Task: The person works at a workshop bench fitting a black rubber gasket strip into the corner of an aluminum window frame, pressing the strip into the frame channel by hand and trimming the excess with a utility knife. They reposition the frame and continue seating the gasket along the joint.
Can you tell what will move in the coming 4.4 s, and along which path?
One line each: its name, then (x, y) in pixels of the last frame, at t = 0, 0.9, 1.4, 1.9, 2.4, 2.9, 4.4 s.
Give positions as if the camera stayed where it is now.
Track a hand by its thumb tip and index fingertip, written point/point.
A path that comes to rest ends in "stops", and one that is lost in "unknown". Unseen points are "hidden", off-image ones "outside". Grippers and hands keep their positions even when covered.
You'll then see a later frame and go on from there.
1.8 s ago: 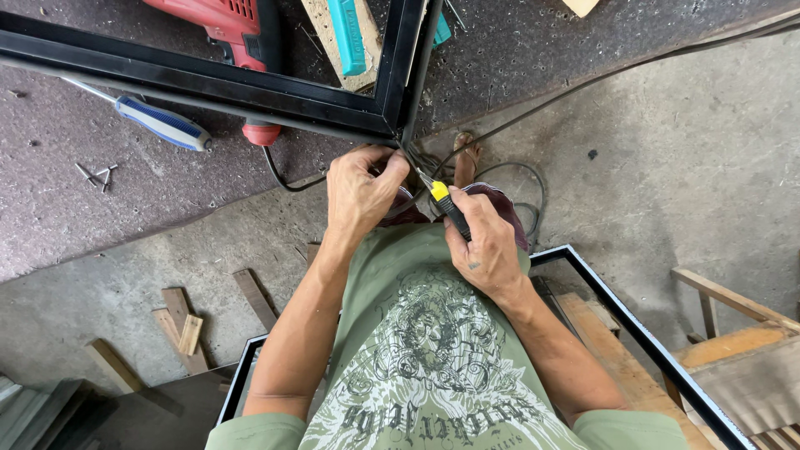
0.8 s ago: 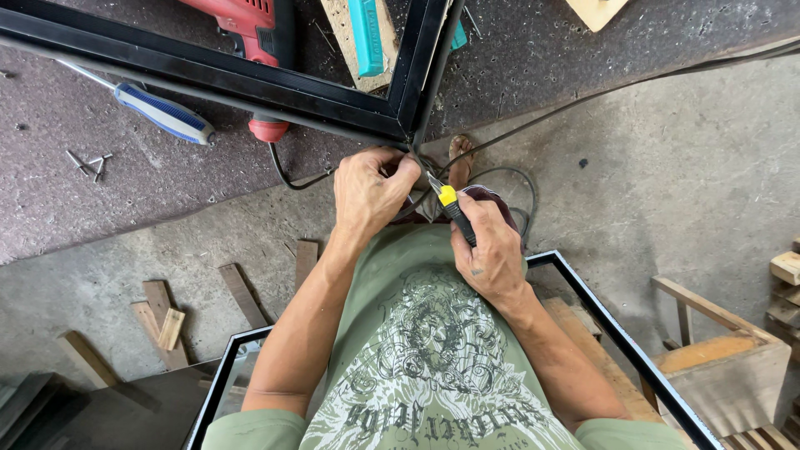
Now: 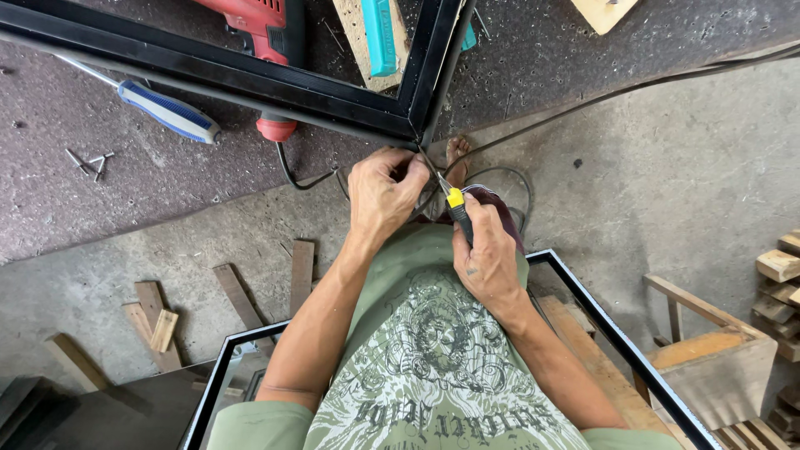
yellow and black utility knife: (458, 206) (458, 204) (459, 206) (450, 191) (464, 215) (522, 129) outside
black rubber gasket strip: (422, 160) (416, 154) (416, 155) (417, 158) (425, 163) (400, 168) (393, 157)
left hand: (421, 159)/(415, 161) (417, 147)/(414, 148) (416, 150)/(413, 150) (416, 151)/(412, 157) (419, 161)/(415, 163) (410, 137)/(416, 144) (404, 131)/(407, 137)
right hand: (459, 226)/(467, 194) (458, 219)/(467, 187) (459, 221)/(467, 189) (453, 216)/(461, 179) (465, 234)/(474, 203) (478, 146)/(495, 135) (663, 30)/outside

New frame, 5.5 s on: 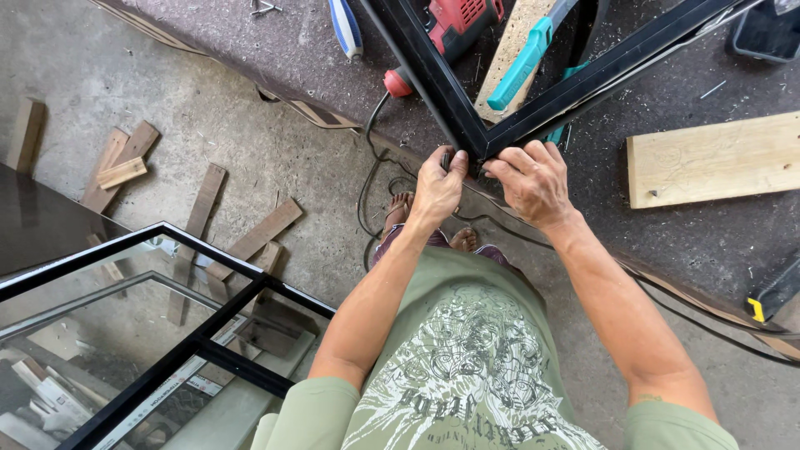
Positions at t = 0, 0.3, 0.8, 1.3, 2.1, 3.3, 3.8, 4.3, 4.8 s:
small black aluminum window frame: (525, 75) (525, 75) (525, 75) (525, 75) (525, 75) (525, 75) outside outside outside
black rubber gasket strip: (450, 162) (445, 169) (454, 174) (456, 182) (458, 180) (465, 202) (376, 150) (368, 113) (365, 98)
left hand: (468, 144)/(469, 152) (467, 153)/(473, 166) (474, 153)/(468, 175) (480, 176)/(479, 181) (481, 168)/(479, 174) (479, 203)/(472, 199) (340, 57)/(341, 49) outside outside
right hand: (488, 171)/(487, 164) (519, 165)/(524, 159) (487, 169)/(485, 170) (489, 170)/(482, 171) (488, 159)/(480, 167) (510, 178)/(505, 175) (524, 171)/(558, 151) (526, 158)/(569, 149) (528, 167)/(573, 161)

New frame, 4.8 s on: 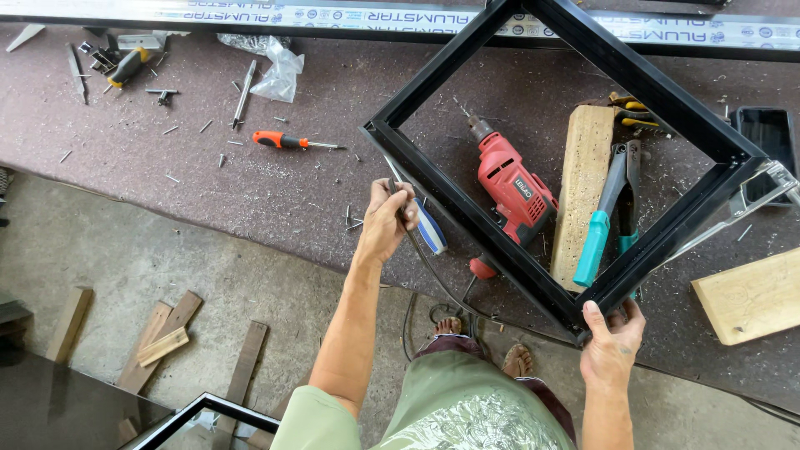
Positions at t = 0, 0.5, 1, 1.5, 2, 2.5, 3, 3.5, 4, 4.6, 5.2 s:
small black aluminum window frame: (565, 144) (561, 145) (560, 144) (549, 144) (553, 163) (557, 167) (554, 170) (597, 252) stops
black rubber gasket strip: (435, 273) (447, 275) (433, 273) (453, 257) (403, 304) (544, 376) (566, 348) (618, 385) (642, 325) (655, 328) (639, 328)
left hand: (402, 188)/(395, 186) (419, 194)/(411, 193) (395, 180)/(389, 187) (372, 73)/(376, 81) (337, 255)/(344, 258) (505, 369)/(509, 375) (556, 332)/(555, 341) (619, 366)/(608, 384) (599, 307)/(606, 304) (602, 305)/(607, 301) (611, 320)/(599, 308)
right hand: (588, 305)/(623, 291) (588, 303)/(623, 290) (592, 293)/(630, 285) (595, 267)/(644, 268) (719, 264)/(745, 212) (721, 97)/(693, 51) (727, 54)/(735, 40) (612, 395)/(611, 375) (616, 322)/(623, 334) (628, 306)/(629, 316) (601, 302)/(614, 314)

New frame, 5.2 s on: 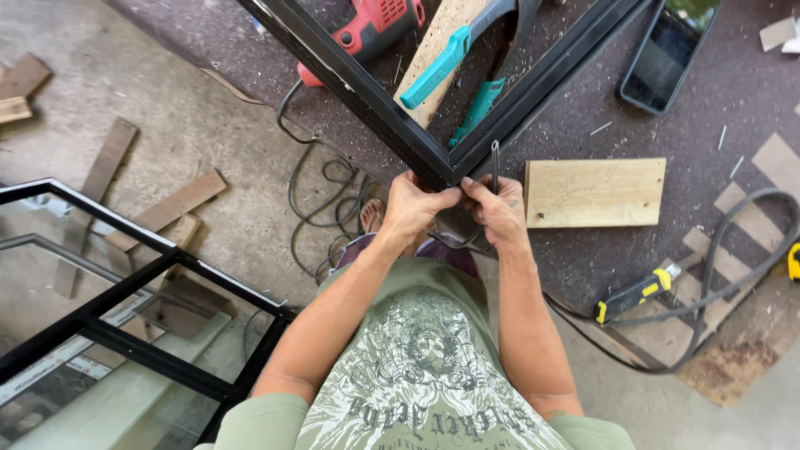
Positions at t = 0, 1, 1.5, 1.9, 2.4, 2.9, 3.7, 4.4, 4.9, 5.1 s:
black rubber gasket strip: (485, 206) (455, 205) (450, 206) (452, 209) (446, 203) (455, 207) (462, 205) (457, 190) (468, 205) (464, 201)
left hand: (461, 191)/(458, 178) (447, 176)/(436, 163) (448, 182)/(439, 169) (451, 189)/(443, 176) (452, 184)/(446, 172) (454, 183)/(447, 171) (455, 180)/(445, 166) (460, 168)/(447, 154) (457, 170)/(438, 158) (457, 172)/(446, 162)
right hand: (463, 174)/(469, 188) (465, 212)/(459, 214) (462, 213)/(456, 216) (463, 215)/(456, 222) (449, 198)/(447, 197) (463, 217)/(466, 211) (482, 222)/(482, 213) (467, 202)/(469, 196) (472, 224)/(482, 208) (482, 220)/(484, 210)

